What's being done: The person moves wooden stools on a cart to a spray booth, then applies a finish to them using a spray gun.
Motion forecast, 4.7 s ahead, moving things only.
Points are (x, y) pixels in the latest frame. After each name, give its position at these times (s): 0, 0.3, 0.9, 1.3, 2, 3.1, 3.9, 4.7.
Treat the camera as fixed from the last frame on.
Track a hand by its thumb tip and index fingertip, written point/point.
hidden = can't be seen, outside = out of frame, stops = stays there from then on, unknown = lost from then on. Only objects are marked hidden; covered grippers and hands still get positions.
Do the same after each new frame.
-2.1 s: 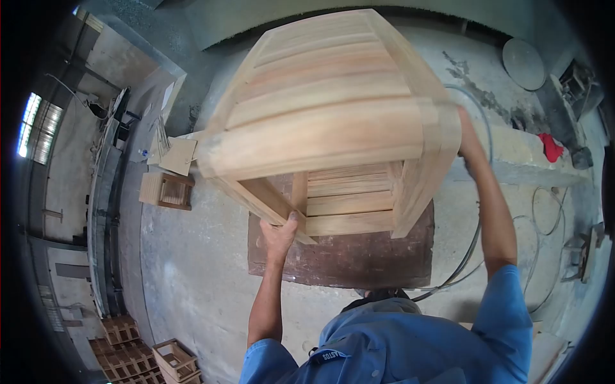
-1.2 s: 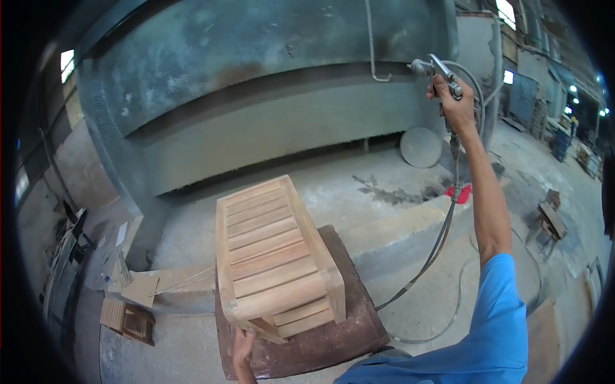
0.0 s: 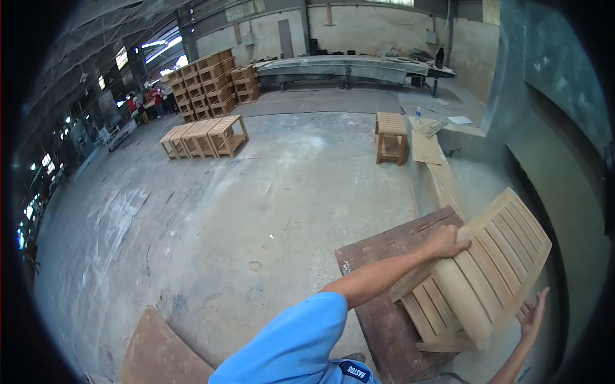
slatted wooden stool: (476, 274) (459, 279) (316, 289) (322, 269) (254, 131) (221, 76) (235, 74) (246, 113)
left hand: (467, 243)/(458, 238) (458, 248)/(447, 243) (346, 305)/(359, 290) (324, 280)/(342, 275) (275, 162)/(284, 162) (242, 102)/(245, 106) (238, 87)/(238, 92) (240, 110)/(238, 115)
right hand: (541, 291)/(532, 296) (523, 283)/(511, 282) (390, 240)/(394, 241) (392, 244)/(400, 242) (342, 158)/(349, 162) (278, 96)/(280, 100) (263, 92)/(264, 96) (259, 112)/(257, 119)

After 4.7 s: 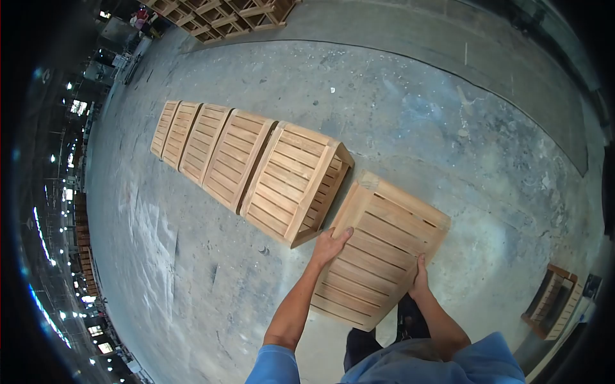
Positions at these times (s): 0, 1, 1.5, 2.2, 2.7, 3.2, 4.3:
slatted wooden stool: (377, 252) (335, 223) (271, 364) hidden hidden hidden hidden
left hand: (351, 230)/(340, 231) (332, 290)/(324, 288) unknown
right hand: (424, 255)/(408, 252) (405, 196)/(412, 205) unknown

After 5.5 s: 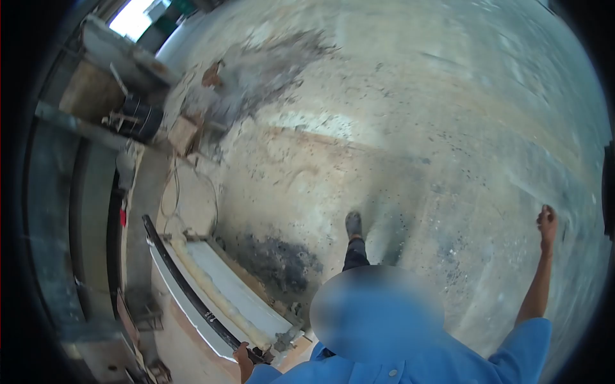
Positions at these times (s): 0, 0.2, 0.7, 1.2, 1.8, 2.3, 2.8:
empty platform cart with white back panel: (207, 307) (198, 300) (199, 280) (206, 221) (261, 107) (302, 12) outside
left hand: (246, 343)/(245, 346) (252, 344)/(250, 348) (263, 342)/(262, 347) (258, 260)/(256, 265) (313, 135)/(305, 144) (333, 24)/(330, 32) outside
right hand: (539, 212)/(538, 211) (501, 171)/(501, 169) (434, 116)/(439, 118) (478, 141)/(481, 145) (503, 117)/(504, 123) (488, 69)/(490, 75) (479, 18)/(481, 21)

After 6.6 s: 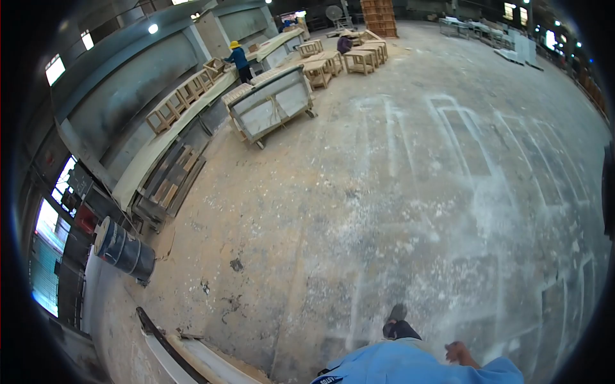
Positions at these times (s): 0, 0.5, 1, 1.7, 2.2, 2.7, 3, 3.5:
empty platform cart with white back panel: hidden hidden (287, 162) (326, 116) (358, 83) (378, 66) (385, 59) (394, 54)

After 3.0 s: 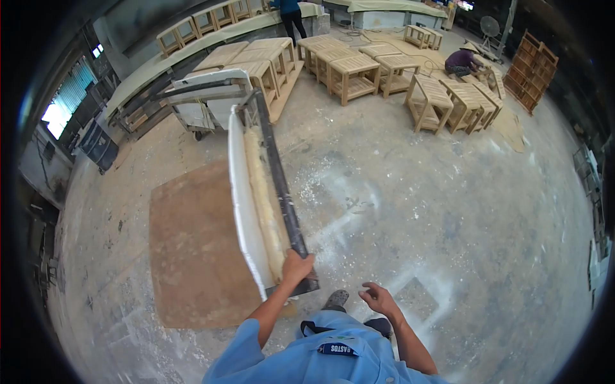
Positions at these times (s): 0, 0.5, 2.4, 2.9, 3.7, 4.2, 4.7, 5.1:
empty platform cart with white back panel: (219, 235) (316, 223) (428, 188) stops
left hand: (310, 255)/(291, 255) (417, 231)/(398, 230) (217, 351)/(219, 350) unknown
right hand: (360, 294)/(364, 285) (418, 250)/(417, 242) (344, 293)/(353, 289) unknown

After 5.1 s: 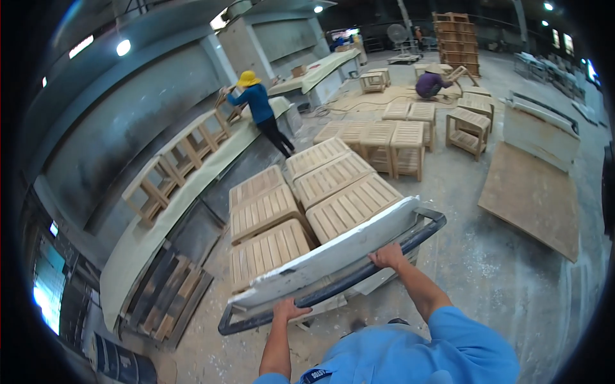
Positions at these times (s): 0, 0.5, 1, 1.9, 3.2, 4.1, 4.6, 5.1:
platform cart loaded with six wooden stools: (312, 230) (355, 254) (393, 317) outside hidden hidden hidden hidden
left hand: (311, 311)/(294, 302) (342, 352)/(319, 343) outside unknown
right hand: (370, 253)/(380, 255) (408, 286)/(413, 284) (442, 358)/(446, 351) unknown

